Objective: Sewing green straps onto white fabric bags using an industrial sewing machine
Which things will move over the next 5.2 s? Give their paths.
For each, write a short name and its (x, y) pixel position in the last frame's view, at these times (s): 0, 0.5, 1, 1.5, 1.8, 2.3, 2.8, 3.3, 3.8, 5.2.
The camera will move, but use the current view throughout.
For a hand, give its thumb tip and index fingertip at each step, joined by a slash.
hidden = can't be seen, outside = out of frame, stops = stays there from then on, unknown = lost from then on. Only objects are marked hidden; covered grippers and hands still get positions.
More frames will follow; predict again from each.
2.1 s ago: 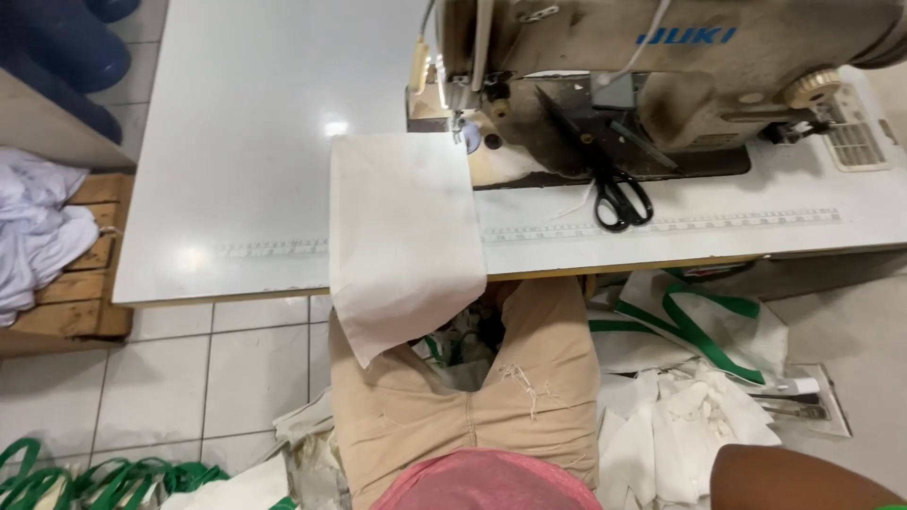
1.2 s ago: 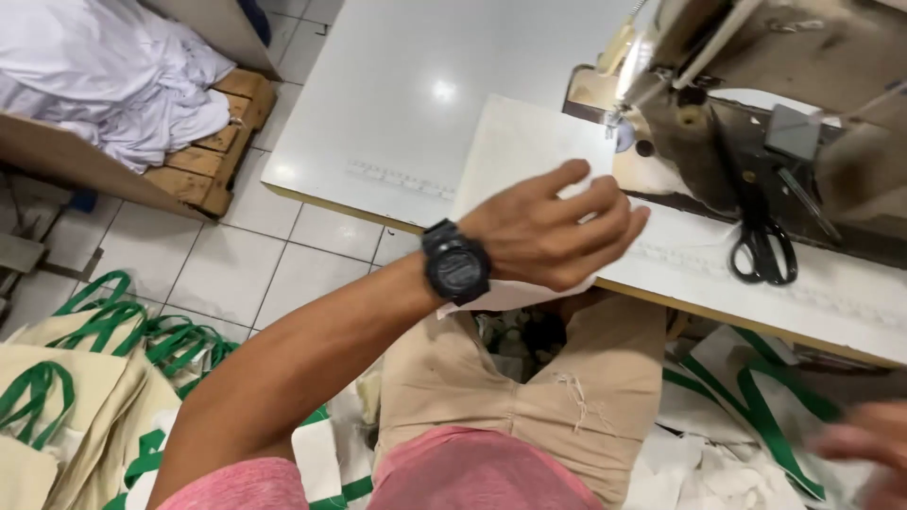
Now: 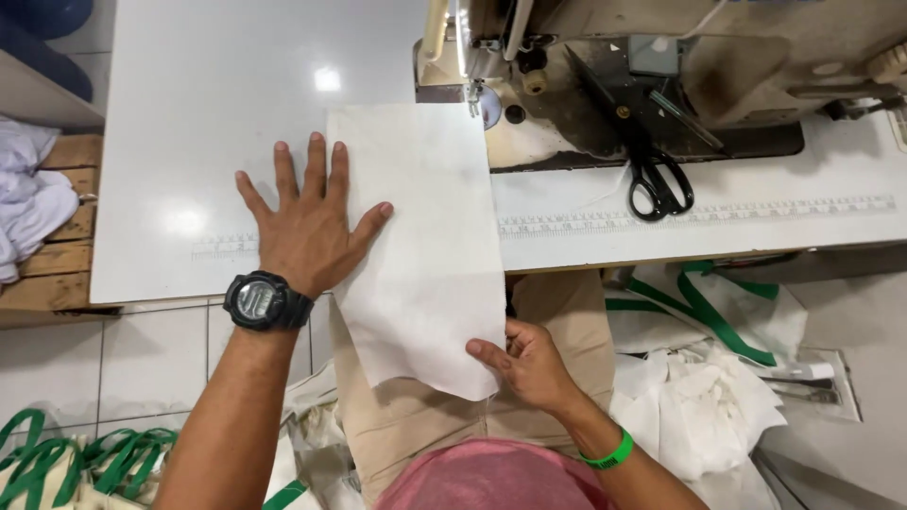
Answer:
left hand: (386, 201)/(340, 150) (409, 175)/(358, 110) (435, 190)/(409, 159) (428, 189)/(401, 158) (429, 188)/(400, 156) (417, 209)/(398, 165) (435, 200)/(409, 164) (399, 196)/(380, 165) (459, 190)/(452, 152) (359, 225)/(339, 193)
right hand: (463, 341)/(466, 339) (467, 358)/(460, 352) (472, 357)/(492, 372) (471, 358)/(491, 373) (471, 358)/(493, 374) (474, 364)/(471, 356) (476, 364)/(483, 367) (469, 370)/(464, 353) (474, 369)/(467, 352) (476, 412)/(477, 390)

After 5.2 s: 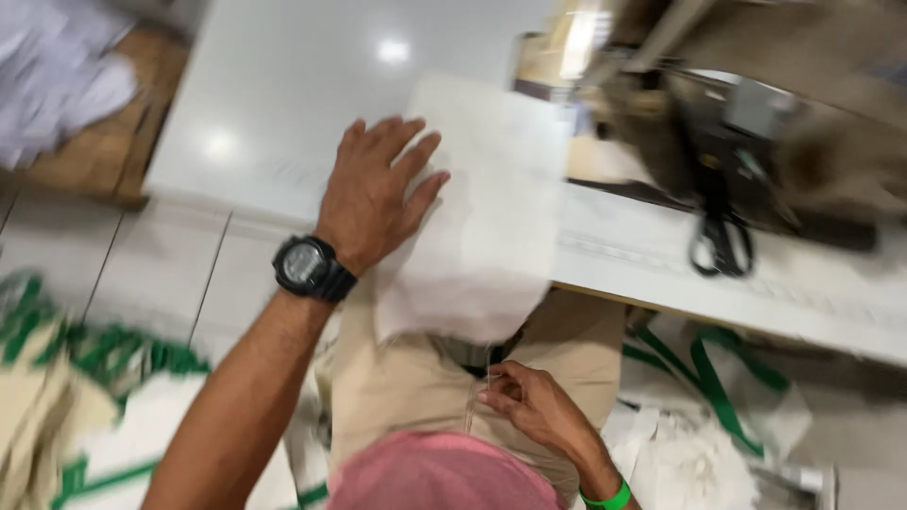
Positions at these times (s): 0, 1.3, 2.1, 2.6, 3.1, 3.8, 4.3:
plain white fabric piece: (475, 215) (496, 180) stops
white bag panel with green strap: (177, 453) outside outside (171, 505) outside (372, 486) (468, 403)
left hand: (441, 176)/(435, 139) (257, 472)/(262, 466) (229, 414)/(146, 429) (222, 486)/(195, 479) outside (355, 475)/(350, 443) (323, 358)/(331, 317)
right hand: (479, 396)/(483, 377) (476, 351)/(479, 332) (289, 481)/(260, 420) (349, 452)/(335, 424) (300, 492)/(290, 465) outside/(388, 496) (570, 320)/(562, 306)

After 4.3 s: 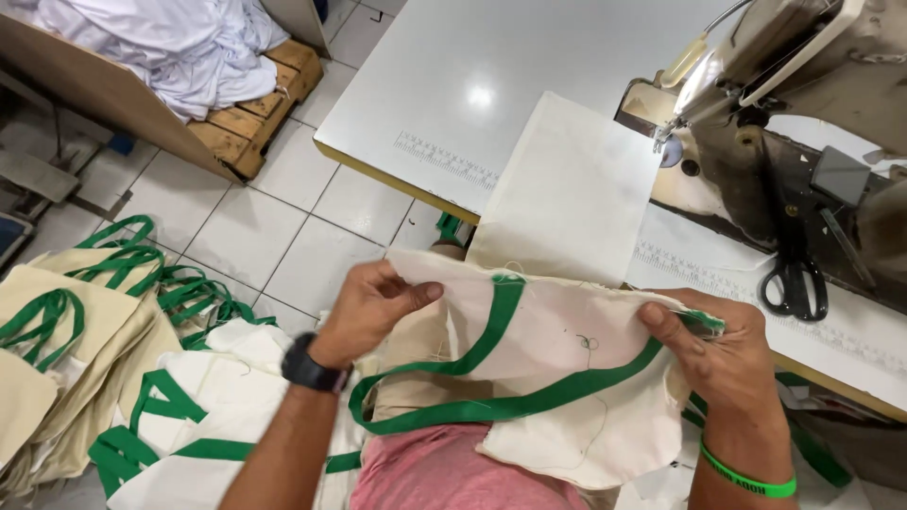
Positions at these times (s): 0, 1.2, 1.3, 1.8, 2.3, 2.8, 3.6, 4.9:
white bag panel with green strap: (546, 361) (506, 176) (506, 175) (503, 182) (507, 181) (511, 170) (520, 182) (527, 159)
left hand: (435, 296)/(446, 267) (630, 144)/(618, 144) (631, 143)/(622, 143) (630, 153)/(627, 151) (633, 158)/(629, 156) (633, 161)/(641, 161) (640, 218)/(648, 162) (648, 183)/(654, 137)
right hand: (645, 308)/(638, 299) (575, 299)/(571, 302) (570, 302)/(564, 305) (574, 305)/(571, 327) (571, 308)/(580, 336) (574, 301)/(590, 332) (596, 317)/(617, 350) (644, 198)/(659, 170)

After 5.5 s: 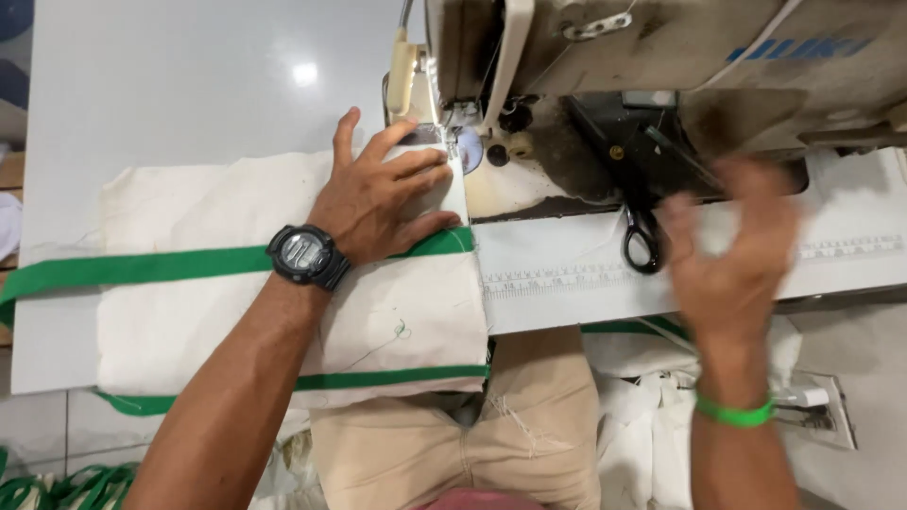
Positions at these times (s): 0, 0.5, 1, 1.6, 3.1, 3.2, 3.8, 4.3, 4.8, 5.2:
white bag panel with green strap: (291, 290) (292, 289) (298, 294) (304, 334) (326, 355) (327, 356) (329, 357) (316, 355) (304, 358) (304, 324)
left hand: (458, 218)/(447, 173) (454, 209)/(445, 159) (432, 189)/(421, 150) (485, 482)/(469, 437) outside/(496, 498) outside/(495, 498) outside/(499, 497) outside (484, 504)/(496, 487) (475, 218)/(489, 232)
right hand: (683, 195)/(722, 168) (739, 179)/(797, 158) (484, 431)/(507, 349) (470, 445)/(477, 444) (492, 473)/(483, 476) (491, 473)/(482, 475) (494, 479)/(489, 490) (500, 490)/(505, 505) (490, 413)/(466, 401) (490, 400)/(470, 385)

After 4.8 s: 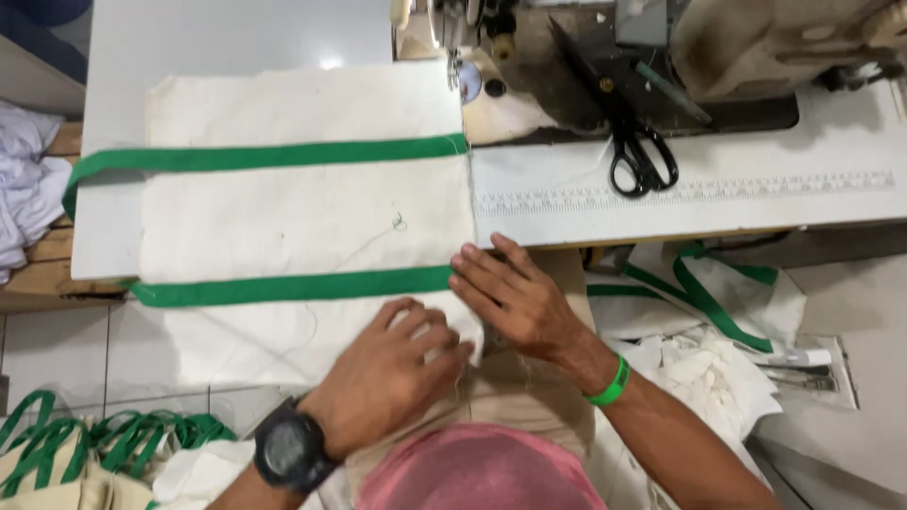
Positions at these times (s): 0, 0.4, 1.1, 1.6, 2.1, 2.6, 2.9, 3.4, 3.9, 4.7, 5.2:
white bag panel with green strap: (309, 221) (311, 205) (310, 200) (314, 190) (317, 180) (316, 166) (310, 153) (314, 147) (318, 137) stops
left hand: (462, 363)/(472, 347) (468, 128)/(481, 144) (447, 144)/(453, 128) (456, 147)/(462, 124) (450, 151)/(462, 137) (446, 127)/(460, 114) (443, 118)/(456, 99) (444, 127)/(462, 95) (446, 120)/(463, 86) (455, 125)/(461, 103) (452, 123)/(450, 115)
right hand: (472, 291)/(451, 278) (473, 279)/(455, 266) (468, 268)/(453, 258) (471, 267)/(456, 256) (468, 265)/(457, 255) (475, 238)/(456, 222) (471, 231)/(445, 210) (482, 230)/(445, 212) (480, 220)/(447, 200) (479, 213)/(446, 198) (476, 209)/(444, 196)

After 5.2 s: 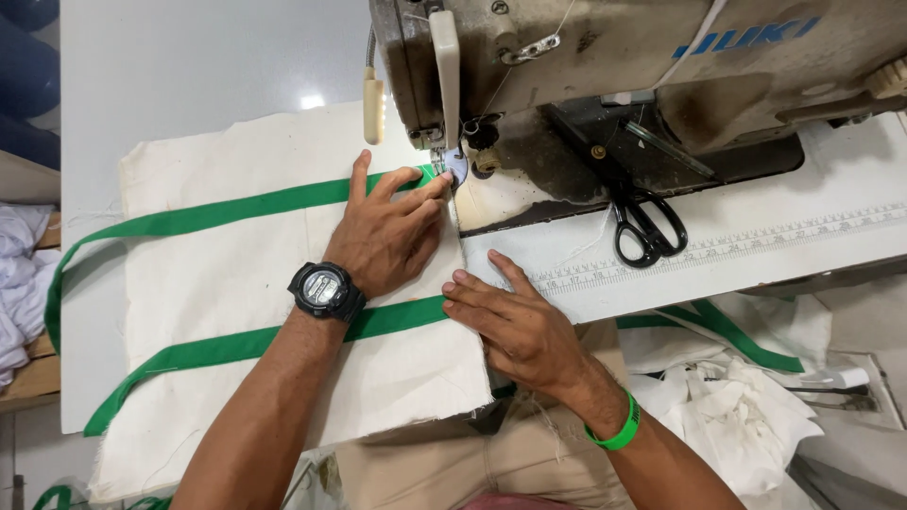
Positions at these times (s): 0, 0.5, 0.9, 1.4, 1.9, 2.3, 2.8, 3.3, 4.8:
white bag panel with green strap: (293, 265) (293, 270) (294, 258) (293, 254) (299, 260) (298, 272) (287, 255) (285, 227) (256, 214)
left hand: (439, 221)/(436, 212) (446, 223)/(439, 193) (442, 211)/(435, 185) (436, 257)/(431, 232) (465, 383)/(474, 370) (467, 394)/(471, 384) (450, 285)/(450, 259) (448, 258)/(448, 235) unknown
right hand: (476, 316)/(440, 309) (480, 316)/(441, 310) (477, 306)/(439, 299) (469, 328)/(448, 292) (493, 398)/(493, 368) (481, 378)/(462, 368) (478, 376)/(457, 363) (475, 331)/(456, 327) (463, 312)/(451, 303)

